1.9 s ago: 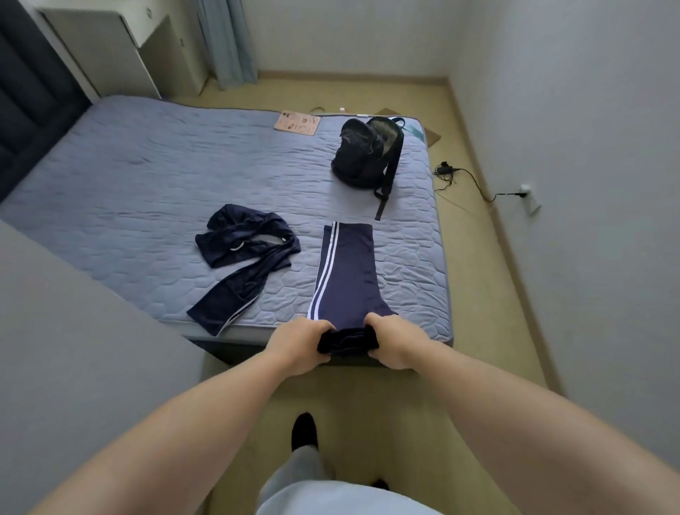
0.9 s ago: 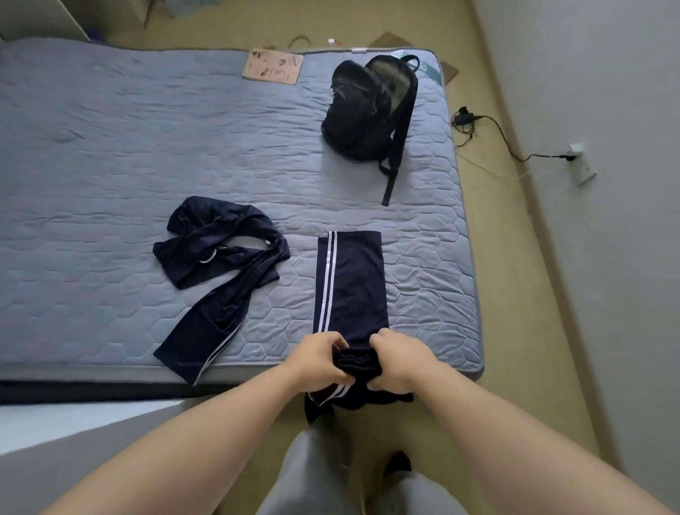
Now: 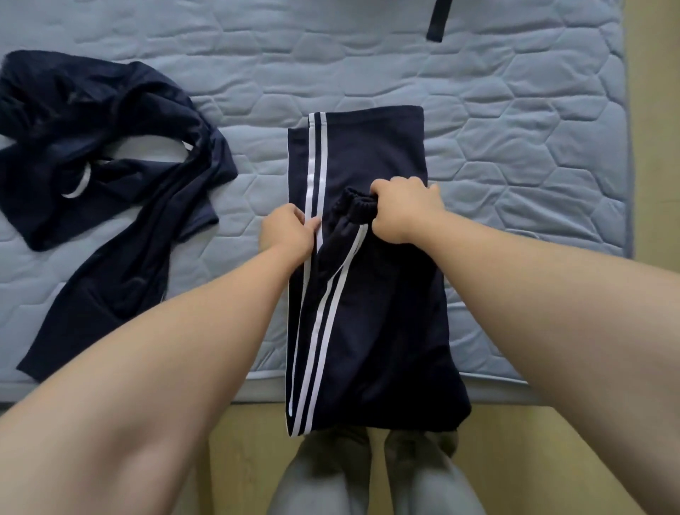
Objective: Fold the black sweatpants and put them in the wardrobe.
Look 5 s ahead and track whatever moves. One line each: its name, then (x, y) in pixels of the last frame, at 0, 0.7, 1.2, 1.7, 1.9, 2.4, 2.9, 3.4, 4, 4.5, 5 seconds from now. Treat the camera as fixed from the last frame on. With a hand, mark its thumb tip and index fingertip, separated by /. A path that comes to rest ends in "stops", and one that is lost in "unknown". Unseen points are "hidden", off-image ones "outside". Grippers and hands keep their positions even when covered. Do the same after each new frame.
dark sweatpants with white side stripes: (372, 297) (365, 285) (369, 291) (366, 286) (366, 285) (359, 266) (359, 267) (359, 276) outside outside (341, 211)
left hand: (314, 213)/(303, 226) (302, 125)/(295, 141) (296, 148)/(294, 155) (303, 130)/(296, 130) (352, 149)/(332, 153) (318, 185)/(334, 173) (323, 141)/(317, 132) (320, 159)/(316, 144) outside (278, 155)/(288, 89) (305, 355)/(323, 319)
right hand: (381, 216)/(375, 202) (367, 216)/(359, 212) (362, 157)/(360, 143) (394, 124)/(407, 122) (358, 146)/(377, 166) (358, 172)/(347, 158) (363, 147)/(355, 123) (357, 160)/(362, 136) outside (381, 136)/(362, 98) (379, 339)/(368, 308)

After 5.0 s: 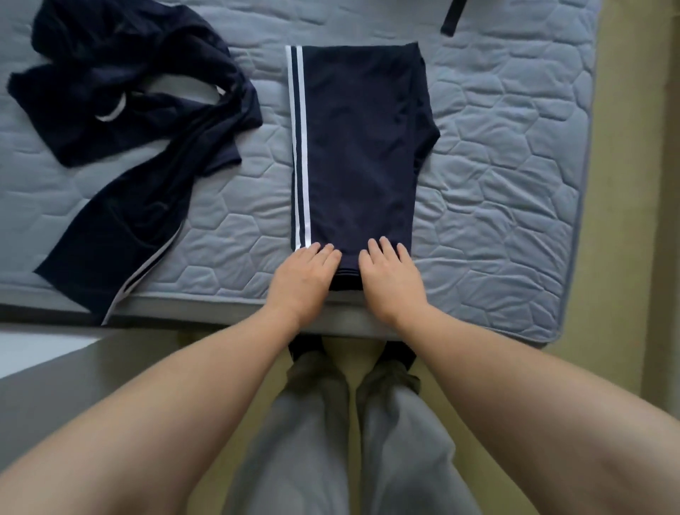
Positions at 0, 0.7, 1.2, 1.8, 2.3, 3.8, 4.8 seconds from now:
dark sweatpants with white side stripes: (357, 159) (365, 227) (365, 217) (363, 213) (366, 216) (373, 222) hidden
left hand: (310, 279)/(329, 251) (324, 323)/(338, 297) (337, 168)/(333, 155) (327, 243)/(324, 240) (321, 235)/(318, 236) (362, 206)/(359, 166) unknown
right hand: (375, 271)/(367, 247) (379, 310)/(374, 302) (376, 171)/(367, 165) (406, 202)/(420, 200) (396, 246)/(398, 255) (415, 250)/(432, 269) outside

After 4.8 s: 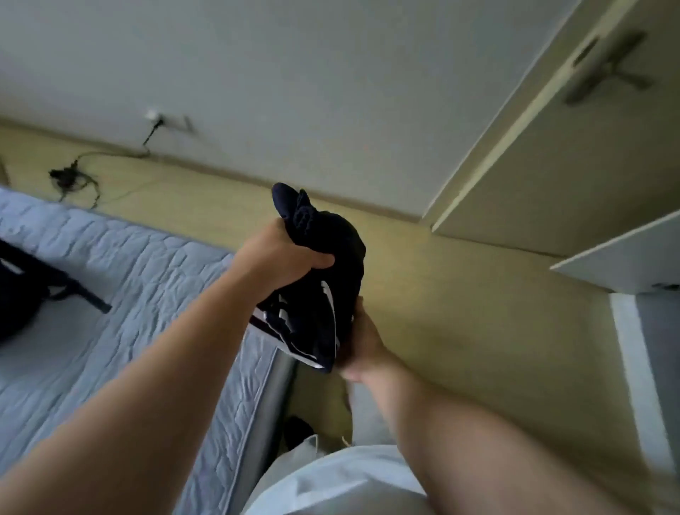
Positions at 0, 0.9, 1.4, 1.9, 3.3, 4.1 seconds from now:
dark sweatpants with white side stripes: (317, 287) outside outside outside outside outside
left hand: (336, 258)/(306, 244) outside outside unknown
right hand: (348, 297)/(324, 307) outside outside unknown

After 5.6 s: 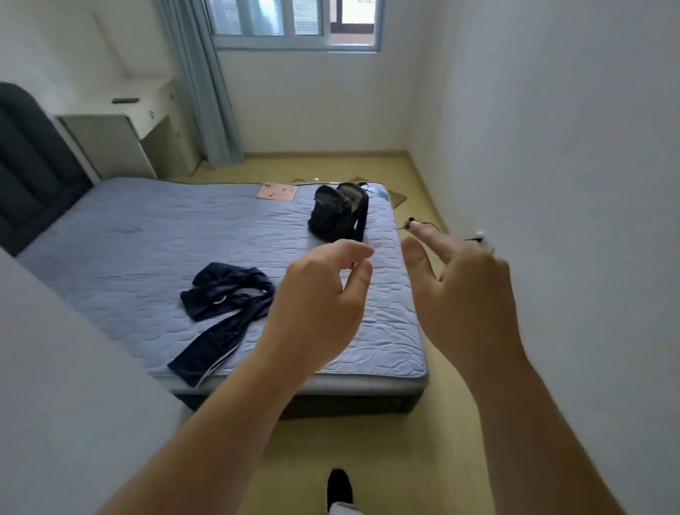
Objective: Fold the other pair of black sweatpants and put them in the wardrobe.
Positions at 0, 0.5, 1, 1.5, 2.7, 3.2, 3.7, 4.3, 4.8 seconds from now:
dark satiny sweatpants with white stripes: (225, 303) (225, 303) (225, 303) (233, 299) (289, 253) (301, 225) (287, 216) (312, 212) (304, 228)
left hand: (370, 260)/(376, 247) (245, 239)/(251, 241) (238, 321)/(241, 321) (235, 337)/(241, 335) (234, 153)/(247, 183) (279, 162)/(281, 159) (261, 128)/(263, 163) (281, 136)/(292, 136) (294, 125)/(299, 132)
right hand: (406, 241)/(410, 225) (269, 215)/(271, 221) (270, 306)/(269, 308) (268, 334)/(272, 338) (270, 179)/(263, 169) (275, 131)/(264, 167) (296, 169)/(289, 156) (316, 162)/(302, 175) (303, 130)/(338, 145)

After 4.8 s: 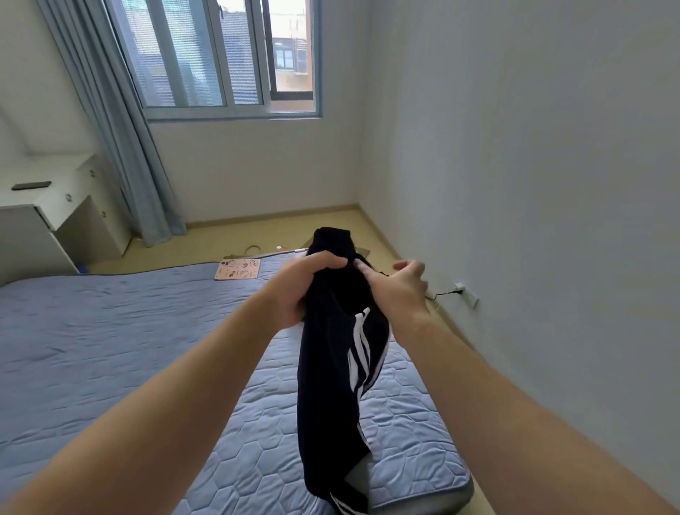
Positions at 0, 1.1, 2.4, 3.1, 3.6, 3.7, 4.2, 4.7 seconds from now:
dark satiny sweatpants with white stripes: (335, 361) (376, 305) (400, 297) (410, 295) (382, 297) (384, 298) (391, 290) (401, 293)
left hand: (344, 262)/(348, 266) (301, 221)/(312, 204) (356, 160)/(353, 155) (439, 131)/(424, 139) (423, 159)/(422, 139) (412, 161)/(414, 142) (384, 156)/(385, 142) (372, 189)/(391, 156)
right hand: (351, 262)/(388, 268) (429, 168)/(432, 167) (498, 176)/(504, 182) (446, 166)/(438, 155) (451, 188)/(456, 200) (450, 186)/(459, 194) (432, 156)/(457, 151) (415, 164)/(426, 154)

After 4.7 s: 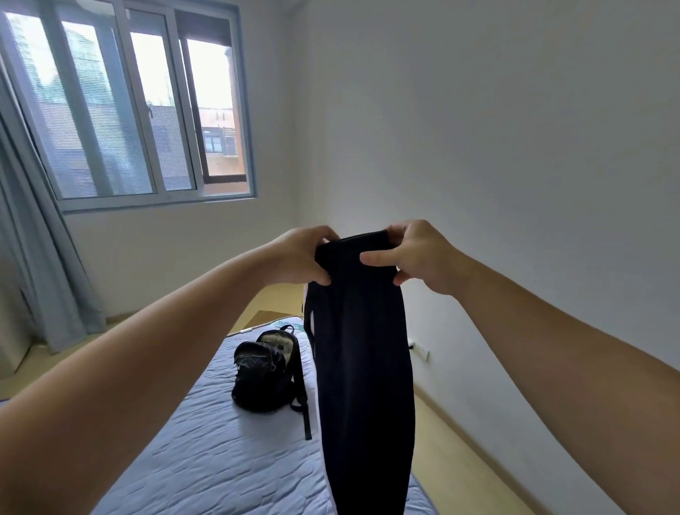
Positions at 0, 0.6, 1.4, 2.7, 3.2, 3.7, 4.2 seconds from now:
dark satiny sweatpants with white stripes: (364, 372) (316, 402) (157, 380) outside outside outside outside
left hand: (325, 280)/(338, 250) (291, 315)/(304, 319) (123, 277)/(117, 267) outside outside outside outside
right hand: (362, 259)/(368, 248) (331, 304)/(329, 308) (152, 264)/(157, 261) outside outside outside outside

